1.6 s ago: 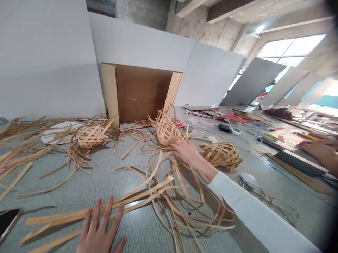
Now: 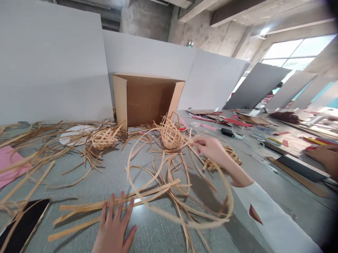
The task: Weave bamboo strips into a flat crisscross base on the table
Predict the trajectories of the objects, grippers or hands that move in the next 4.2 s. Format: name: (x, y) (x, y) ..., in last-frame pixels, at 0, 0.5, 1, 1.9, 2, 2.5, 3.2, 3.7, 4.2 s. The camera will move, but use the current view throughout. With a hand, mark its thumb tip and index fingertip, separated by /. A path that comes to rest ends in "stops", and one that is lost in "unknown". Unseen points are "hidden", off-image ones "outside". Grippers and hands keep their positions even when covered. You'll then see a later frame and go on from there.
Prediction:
long curled bamboo strip: (195, 225) (186, 221) (130, 141) (145, 156) (144, 158) (157, 146) (135, 137) (139, 150) (145, 164)
right hand: (194, 143)/(193, 148) (154, 170)/(156, 169) (147, 146)/(151, 152) (139, 183)/(138, 184) (143, 183)/(143, 184) (152, 169)/(154, 172) (140, 153)/(140, 159) (153, 155)/(156, 166) (164, 169)/(168, 176)

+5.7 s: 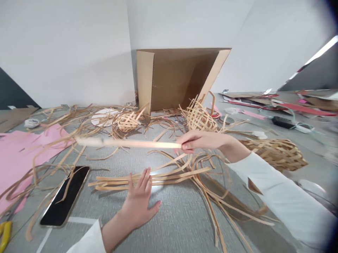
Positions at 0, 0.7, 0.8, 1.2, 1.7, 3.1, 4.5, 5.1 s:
long curled bamboo strip: (153, 145) (151, 162) (151, 164) (154, 165) (168, 157) (168, 157) (161, 79) (143, 159)
right hand: (183, 150)/(179, 157) (178, 157)/(182, 161) (179, 158)/(183, 161) (182, 158)/(187, 162) (189, 150)/(188, 151) (189, 149)/(199, 151) (163, 123)/(163, 131) (168, 160)/(170, 160)

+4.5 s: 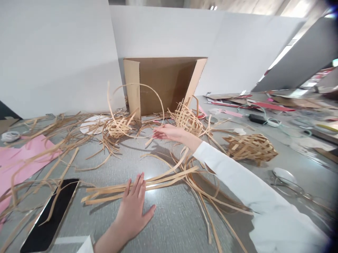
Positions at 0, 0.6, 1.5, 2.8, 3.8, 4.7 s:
long curled bamboo strip: (148, 86) (136, 164) stops
flat bamboo strip: hidden hidden hidden (153, 178) (147, 183) (147, 182)
left hand: (153, 203)/(147, 183) (152, 203)/(148, 182) (161, 222)/(150, 192) (159, 218)/(149, 191) (156, 217)/(149, 192) (155, 215)/(152, 187)
right hand: (153, 128)/(153, 135) (160, 163)/(162, 163) unknown

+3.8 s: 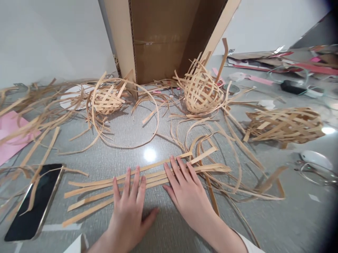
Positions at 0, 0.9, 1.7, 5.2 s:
left hand: (152, 202)/(145, 177) (152, 201)/(148, 174) (153, 202)/(150, 177) (153, 209)/(150, 182)
right hand: (164, 182)/(164, 163) (257, 240)/(228, 213) (264, 177)/(250, 171) unknown

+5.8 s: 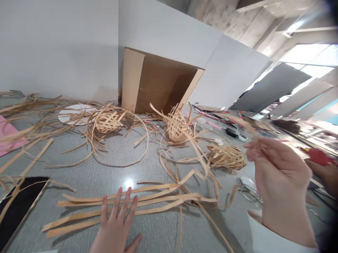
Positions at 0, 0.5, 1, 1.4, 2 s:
curved bamboo strip: (251, 132) (307, 117) (140, 182) (133, 184) (130, 185)
right hand: (249, 151)/(260, 142) (270, 155)/(297, 150) (151, 190)/(141, 184) (137, 189)/(134, 188) (137, 193)/(134, 191)

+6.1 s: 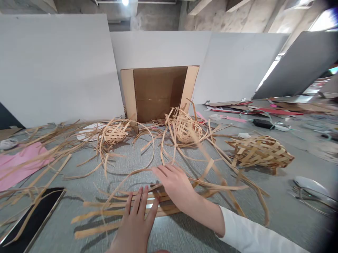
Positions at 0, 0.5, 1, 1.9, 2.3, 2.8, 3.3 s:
wide bamboo strip: (151, 169) (152, 180) (150, 184) (152, 184) stops
left hand: (165, 252)/(159, 198) (162, 252)/(158, 197) (167, 252)/(159, 197) (164, 250)/(158, 196) (162, 247)/(159, 196) (163, 245)/(158, 196) (160, 242)/(159, 197)
right hand: (159, 176)/(152, 172) (157, 185)/(154, 183) (155, 188)/(151, 186) (168, 171)/(168, 174) (167, 182)/(172, 185) (213, 147)/(210, 157) (192, 159)/(183, 160)

